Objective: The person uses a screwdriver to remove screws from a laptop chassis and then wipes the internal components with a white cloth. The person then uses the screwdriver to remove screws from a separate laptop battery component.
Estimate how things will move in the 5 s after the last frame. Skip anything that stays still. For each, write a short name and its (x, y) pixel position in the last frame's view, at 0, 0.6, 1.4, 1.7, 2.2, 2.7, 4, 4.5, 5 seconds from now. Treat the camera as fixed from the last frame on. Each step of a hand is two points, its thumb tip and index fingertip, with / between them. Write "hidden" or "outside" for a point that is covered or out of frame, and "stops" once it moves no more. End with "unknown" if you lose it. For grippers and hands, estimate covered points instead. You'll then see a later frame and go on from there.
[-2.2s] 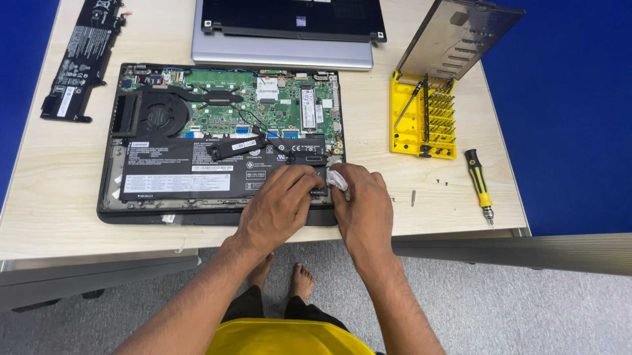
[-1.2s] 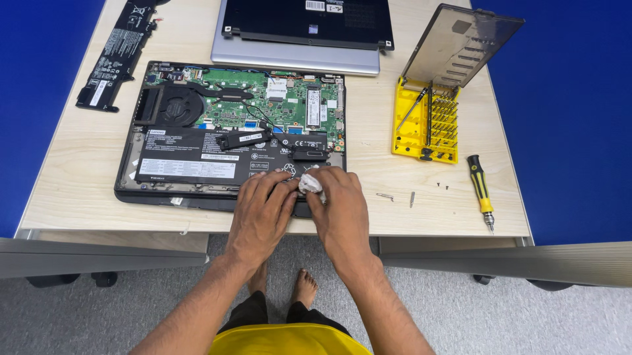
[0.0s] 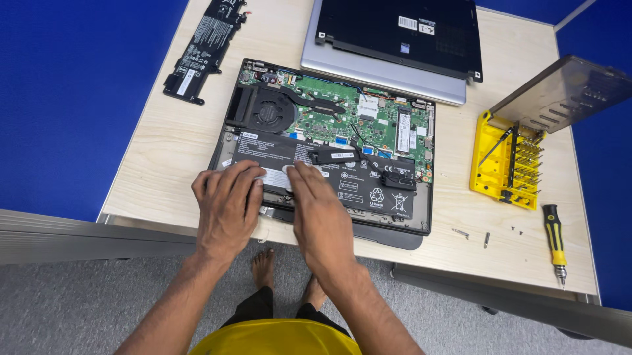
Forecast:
crumpled white cloth: (288, 171) (239, 138) (233, 121) (233, 121) (226, 133) (221, 146) (215, 140) (209, 149) (229, 141)
left hand: (258, 185)/(259, 174) (213, 166)/(213, 150) (223, 161)/(220, 157) (223, 162)/(222, 160) (215, 162)/(216, 159) (202, 162)/(209, 159) (224, 123)/(223, 129) (221, 121)/(221, 126) (212, 119)/(218, 128)
right hand: (302, 194)/(294, 165) (245, 155)/(240, 134) (228, 145)/(222, 124) (225, 142)/(222, 123) (226, 153)/(222, 141) (218, 174)/(213, 157) (232, 154)/(221, 132) (213, 155)/(207, 142) (222, 161)/(224, 134)

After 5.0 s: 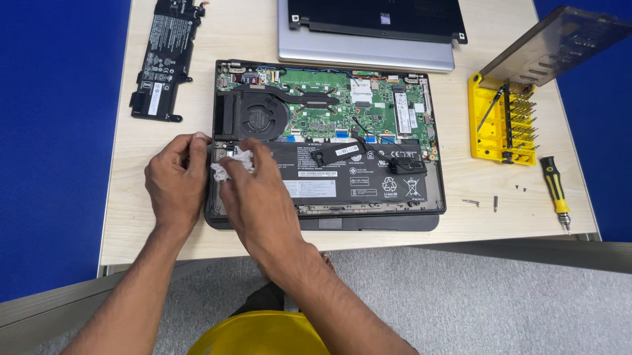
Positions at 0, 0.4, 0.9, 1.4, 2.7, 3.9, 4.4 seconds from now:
crumpled white cloth: (231, 164) (211, 180) (211, 149) (216, 151) (211, 176) (255, 169) (223, 146)
left hand: (200, 137)/(207, 145) (210, 137)/(209, 146) (199, 133)/(207, 158) (195, 130)/(210, 149) (215, 134)/(216, 158) (212, 137)/(213, 161) (214, 134)/(212, 165)
right hand: (227, 187)/(224, 158) (231, 189)/(218, 171) (223, 150)/(222, 130) (236, 184)/(224, 150) (222, 186)/(223, 178) (254, 167)/(252, 158) (229, 179)/(220, 162)

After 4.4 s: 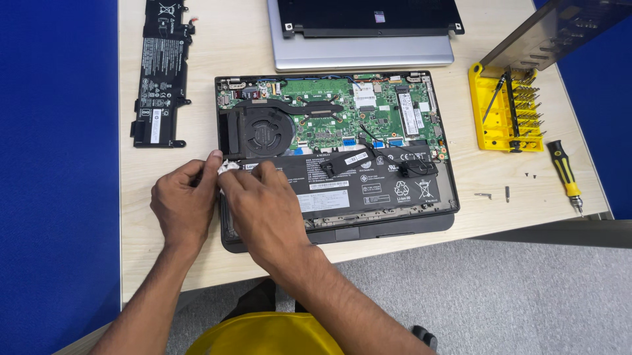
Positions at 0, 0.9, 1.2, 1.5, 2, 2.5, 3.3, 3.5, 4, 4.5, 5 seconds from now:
crumpled white cloth: (229, 168) (221, 195) (219, 203) (247, 191) (243, 208) (255, 212) (280, 213) (284, 216) (334, 239) (328, 236) (340, 235)
left hand: (218, 155)/(218, 185) (216, 157)/(219, 183) (216, 157)/(218, 186) (216, 158)/(217, 184) (211, 156)/(211, 173) (209, 156)/(211, 176) (209, 158)/(212, 183) (210, 159)/(211, 185) (207, 158)/(208, 182) (210, 159)/(210, 188) (210, 159)/(212, 185)
right hand: (238, 200)/(228, 185) (236, 221)/(225, 198) (231, 214)/(223, 194) (246, 202)/(246, 185) (253, 235)/(238, 199) (262, 241)/(252, 211) (289, 238)/(275, 208) (290, 241)/(278, 212) (334, 263)/(331, 229) (328, 257)/(327, 228) (337, 253)/(337, 226)

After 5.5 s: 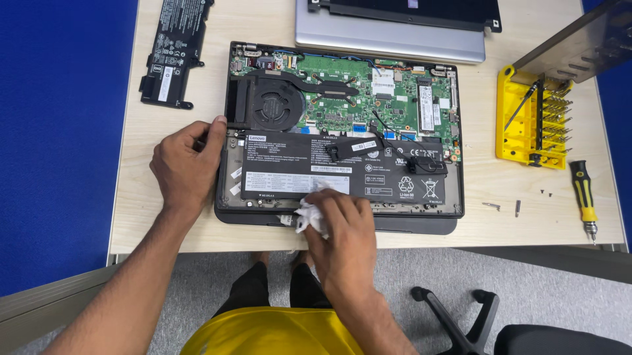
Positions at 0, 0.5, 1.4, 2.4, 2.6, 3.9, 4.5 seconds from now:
crumpled white cloth: (312, 212) (310, 177) (347, 194) (458, 180) stops
left hand: (220, 124)/(220, 147) (221, 124)/(221, 143) (221, 123)/(219, 130) (216, 120)/(215, 131) (215, 122)/(215, 136) stops
right hand: (308, 230)/(310, 200) (309, 195)/(307, 166) (348, 212)/(343, 184) (447, 196)/(459, 178) (449, 196)/(458, 176) (455, 192)/(459, 166) (453, 192)/(455, 170)

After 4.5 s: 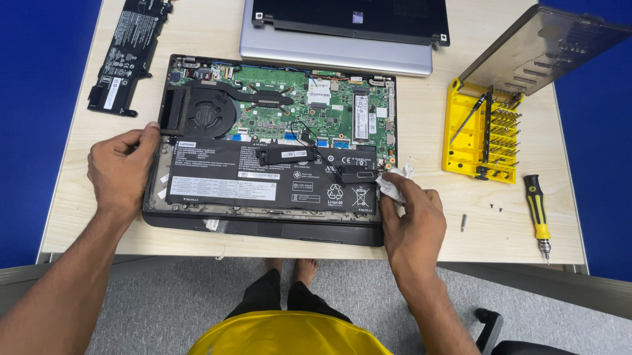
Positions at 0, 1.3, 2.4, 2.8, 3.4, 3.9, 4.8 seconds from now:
crumpled white cloth: (393, 184) (391, 206) (386, 191) (387, 196) (389, 188) (390, 187) (378, 186)
left hand: (154, 128)/(159, 142) (152, 131)/(157, 144) (154, 128)/(158, 144) (154, 130)/(159, 144) (154, 130)/(158, 146) (295, 194)/(297, 174) (317, 231)/(325, 202)
right hand: (386, 200)/(388, 177) (391, 205)/(390, 199) (378, 195)/(386, 174) (381, 205)/(390, 185) (380, 195)/(397, 177) (384, 195)/(397, 172) (375, 199)/(383, 175)

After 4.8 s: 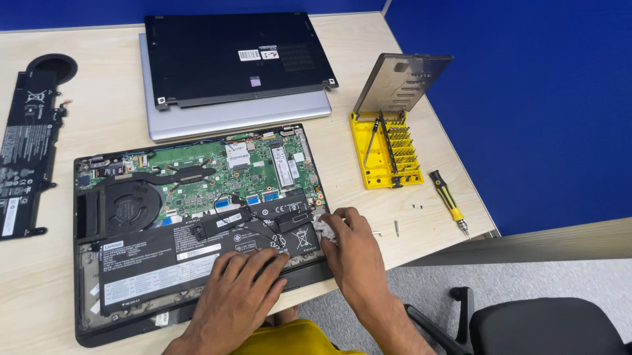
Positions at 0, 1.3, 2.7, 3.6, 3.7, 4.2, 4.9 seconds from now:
crumpled white cloth: (324, 228) (281, 131) (259, 143) (246, 155) (246, 155) (248, 154) (244, 151)
left hand: (282, 289)/(282, 258) (288, 273)/(284, 255) (284, 273)/(281, 253) stops
right hand: (325, 241)/(325, 217) (265, 159)/(261, 143) (253, 152)/(256, 138) (250, 175)/(248, 161) (250, 175)/(245, 160) (253, 172)/(249, 159) (247, 162)/(251, 144)

